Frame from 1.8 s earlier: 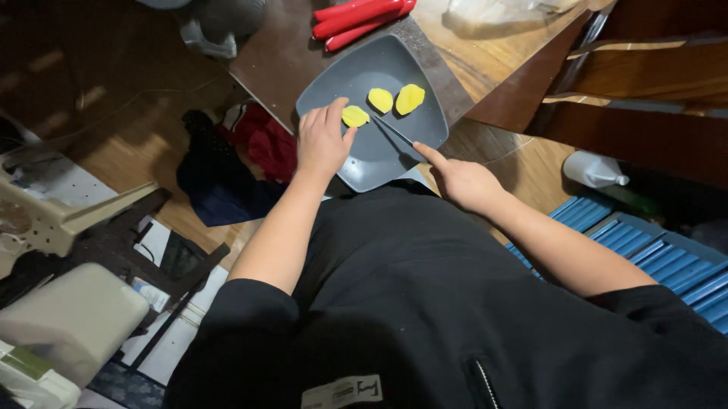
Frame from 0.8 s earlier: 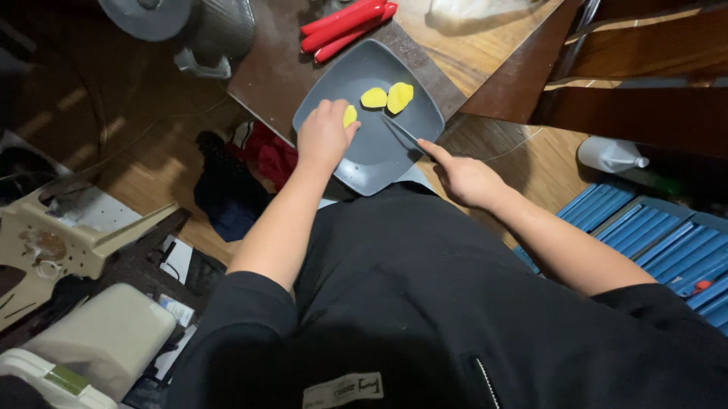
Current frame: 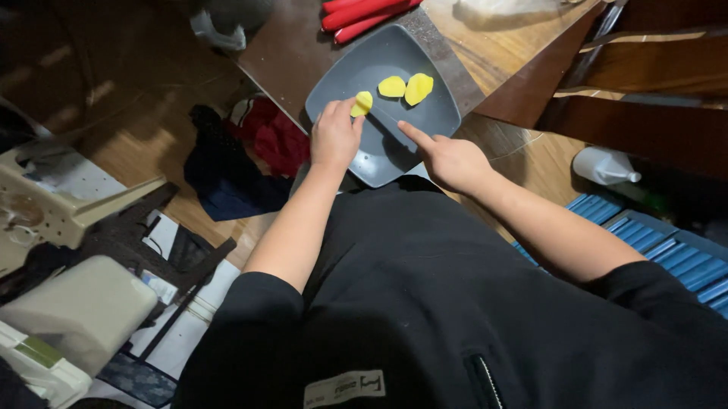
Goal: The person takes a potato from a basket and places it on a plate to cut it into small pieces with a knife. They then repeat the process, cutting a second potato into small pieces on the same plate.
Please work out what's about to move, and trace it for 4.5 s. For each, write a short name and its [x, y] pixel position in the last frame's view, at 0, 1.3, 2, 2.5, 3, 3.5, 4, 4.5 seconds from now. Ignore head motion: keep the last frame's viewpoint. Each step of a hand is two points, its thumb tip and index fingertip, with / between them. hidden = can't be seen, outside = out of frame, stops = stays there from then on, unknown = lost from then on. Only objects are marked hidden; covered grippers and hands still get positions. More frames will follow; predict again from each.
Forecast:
small kitchen knife: [396, 130] [393, 128] [390, 125] [392, 136] [389, 129] [418, 112] [431, 107] [433, 109]
peeled potato slice: [361, 105] [359, 103] [361, 104] [362, 103] [361, 103] [358, 100] [367, 50] [388, 56]
peeled potato slice: [391, 86] [391, 86] [391, 86] [391, 86] [391, 86] [391, 86] [391, 86] [379, 73]
left hand: [361, 118]/[353, 98] [362, 119]/[353, 102] [363, 120]/[354, 104] [359, 121]/[349, 112] [358, 120]/[350, 114] [358, 114]/[348, 96] [361, 67]/[358, 47] [386, 90]/[388, 75]
right hand: [424, 155]/[401, 124] [423, 161]/[398, 126] [424, 159]/[395, 123] [422, 166]/[400, 132] [422, 162]/[397, 126] [440, 156]/[428, 114] [446, 154]/[442, 112] [444, 153]/[443, 112]

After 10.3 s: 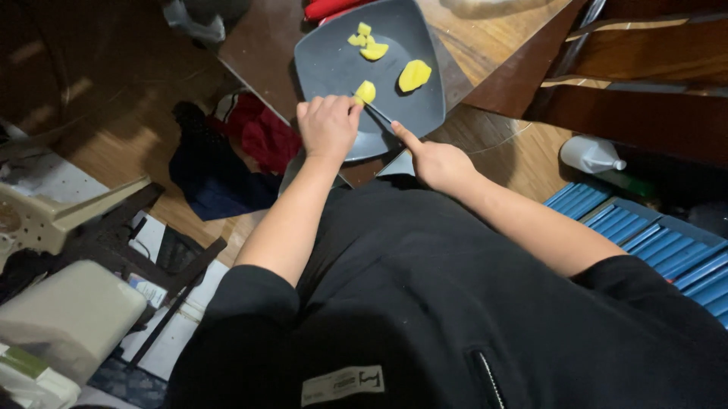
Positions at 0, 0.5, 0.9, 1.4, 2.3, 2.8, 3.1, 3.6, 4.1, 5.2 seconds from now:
small kitchen knife: [389, 122] [420, 97] [429, 89] [425, 93] [427, 117] [411, 118] stops
peeled potato slice: [364, 92] [366, 81] [393, 51] stops
large peeled potato slice: [414, 75] [414, 75] [386, 46] [355, 58] [385, 93] [384, 91] stops
left hand: [359, 106]/[351, 107] [365, 99]/[371, 78] [386, 69]/[381, 36] [363, 84]/[354, 64] [378, 112]/[370, 79] [382, 109]/[372, 100] [383, 108]/[373, 97] stops
right hand: [418, 158]/[396, 122] [437, 144]/[429, 97] [433, 135]/[439, 92] [429, 137]/[433, 93] [453, 158]/[435, 120] [437, 156]/[416, 117] [432, 148]/[415, 117] [438, 150]/[417, 118] [436, 146]/[415, 115] [431, 145]/[410, 113]

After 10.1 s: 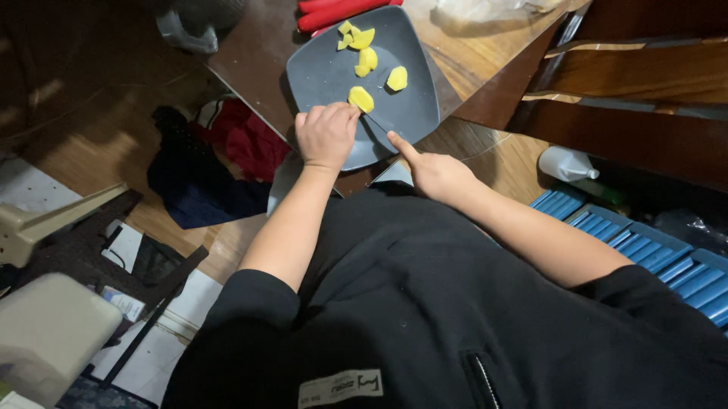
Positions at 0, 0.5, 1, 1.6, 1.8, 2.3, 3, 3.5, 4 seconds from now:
small kitchen knife: [386, 133] [404, 137] [410, 134] [383, 120] [380, 120] [378, 118] [388, 119] [391, 117] [389, 126]
left hand: [356, 114]/[352, 113] [354, 115]/[350, 112] [354, 112]/[361, 90] [354, 112]/[346, 90] [353, 112]/[345, 90] [353, 111]/[344, 91] stops
right hand: [413, 169]/[393, 131] [437, 176]/[415, 137] [433, 175]/[420, 134] [407, 159]/[389, 120] [403, 159]/[386, 121] [403, 157]/[384, 118] [425, 155]/[394, 120] [428, 153]/[397, 115] [413, 167]/[395, 126]

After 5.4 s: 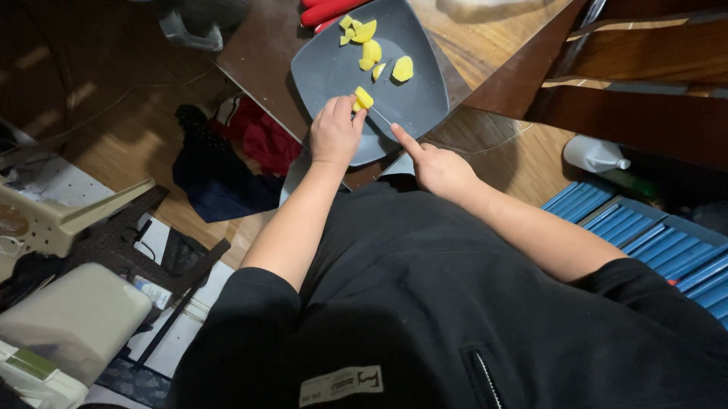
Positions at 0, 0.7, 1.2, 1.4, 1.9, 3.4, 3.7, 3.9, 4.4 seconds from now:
small kitchen knife: [389, 124] [402, 127] [390, 125] [389, 126] [387, 123] [416, 97] [432, 116] [426, 118] [416, 115]
large peeled potato slice: [362, 100] [359, 103] [357, 106] [358, 104] [359, 102] [370, 67] [378, 65] stops
left hand: [363, 113]/[352, 100] [362, 112]/[352, 101] [362, 116]/[351, 106] [360, 115]/[352, 108] [361, 112]/[352, 108] [377, 65]/[385, 53] [376, 58]/[373, 51] [379, 58]/[372, 51] [388, 69]/[391, 64]
right hand: [419, 164]/[395, 124] [436, 162]/[409, 126] [421, 165]/[396, 125] [420, 162]/[394, 126] [416, 152]/[393, 120] [431, 137]/[418, 106] [433, 155]/[434, 120] [427, 156]/[426, 123] [421, 157]/[418, 123]

